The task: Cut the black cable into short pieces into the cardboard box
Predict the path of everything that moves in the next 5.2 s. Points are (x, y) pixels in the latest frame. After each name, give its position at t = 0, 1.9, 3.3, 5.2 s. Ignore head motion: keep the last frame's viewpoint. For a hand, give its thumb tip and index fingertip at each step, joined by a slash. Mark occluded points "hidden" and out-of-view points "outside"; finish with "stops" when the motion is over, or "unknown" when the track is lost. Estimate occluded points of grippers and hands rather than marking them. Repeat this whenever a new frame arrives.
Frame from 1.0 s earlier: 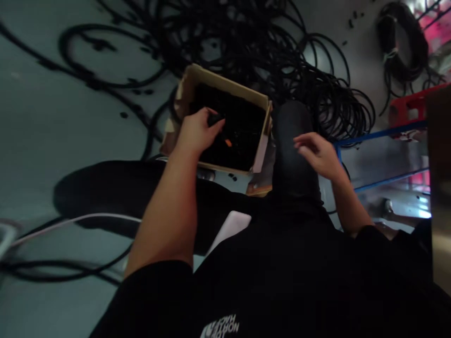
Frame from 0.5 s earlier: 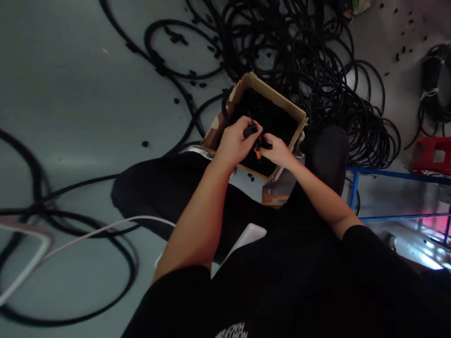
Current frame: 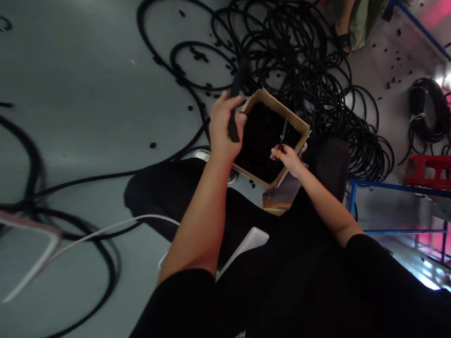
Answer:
black cable: (235, 101) (237, 104) (264, 144) hidden
orange and black scissors: (281, 146) (297, 160) (283, 162) (281, 163)
left hand: (248, 116)/(244, 103) (248, 111)/(240, 116) (261, 156)/(261, 155) unknown
right hand: (265, 148)/(275, 150) (290, 171)/(294, 160) (272, 163)/(286, 167) (266, 167)/(276, 164)

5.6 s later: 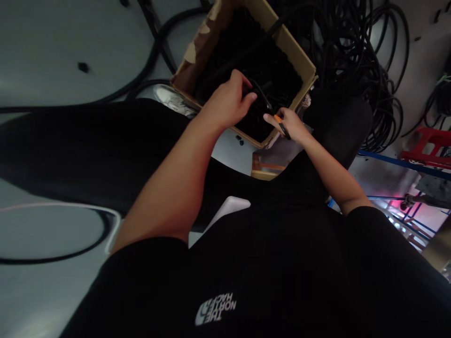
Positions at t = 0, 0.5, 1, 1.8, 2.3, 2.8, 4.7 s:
black cable: (251, 87) (251, 87) (250, 87) (245, 87) (256, 98) (244, 92) (238, 102)
orange and black scissors: (276, 116) (278, 120) (279, 118) (276, 116) (271, 111) (266, 106) (268, 130)
left hand: (258, 97)/(251, 85) (254, 95)/(252, 98) (261, 99)/(255, 104) (253, 88)/(245, 83) (255, 102)/(255, 100) (245, 94)/(244, 94) (245, 116)/(248, 119)

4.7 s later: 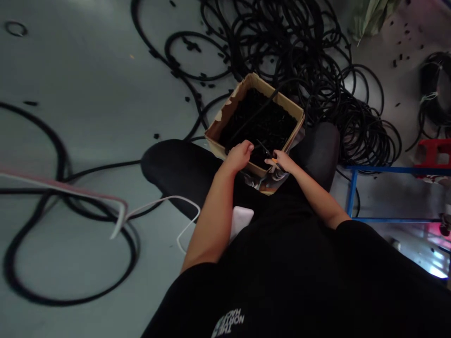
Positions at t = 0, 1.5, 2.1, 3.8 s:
black cable: (247, 139) (258, 149) (260, 148) (264, 141)
left hand: (252, 148)/(254, 150) (263, 151)/(259, 147) (260, 150)/(261, 147) (265, 145)/(262, 142)

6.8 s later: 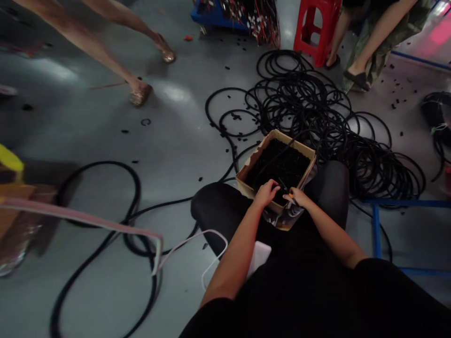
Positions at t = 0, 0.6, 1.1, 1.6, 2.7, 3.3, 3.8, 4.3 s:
black cable: (276, 185) (284, 184) (275, 182) (273, 184) (278, 185) (277, 182) (275, 171) (276, 177)
orange and black scissors: (288, 193) (302, 186) (297, 188) (296, 189) (294, 192) (293, 189) (292, 181) hidden
left hand: (278, 186)/(277, 186) (282, 188)/(280, 188) (274, 184)/(274, 184) (270, 187)/(273, 186) (276, 188)/(278, 188) (277, 183)/(280, 184) (273, 177)/(272, 175) (275, 180)/(277, 180)
right hand: (280, 197)/(290, 196) (297, 178)/(299, 180) (290, 193)/(293, 189) (287, 194)/(296, 192) (286, 195)/(294, 192) (285, 194)/(293, 190) (280, 187)/(287, 185) unknown

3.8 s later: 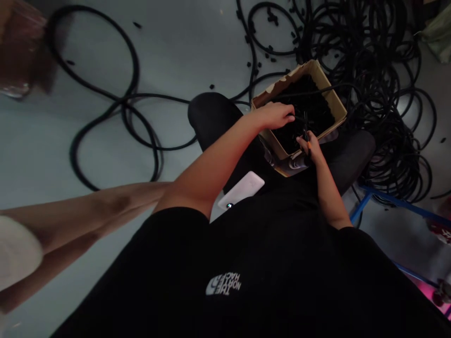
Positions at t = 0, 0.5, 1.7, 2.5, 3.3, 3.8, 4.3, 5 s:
black cable: (295, 116) (293, 124) (291, 127) stops
orange and black scissors: (307, 137) hidden (305, 143) stops
left hand: (290, 123)/(290, 120) (290, 128)/(292, 128) (290, 129)/(290, 127) (293, 135)/(289, 131) (292, 132)/(291, 135) (294, 132)/(291, 128) stops

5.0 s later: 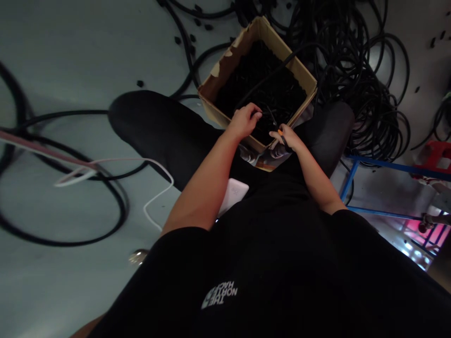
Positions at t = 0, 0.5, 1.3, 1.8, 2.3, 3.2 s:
black cable: (256, 112) (255, 107) (254, 110) (259, 115) (259, 115) (253, 65)
orange and black scissors: (278, 128) (278, 128) (279, 128) (276, 130) (280, 127) (290, 117)
left hand: (261, 115)/(261, 114) (258, 114)/(260, 118) (259, 114)/(257, 110) (266, 122)/(263, 115) (262, 119)/(261, 113) (227, 53)/(243, 57)

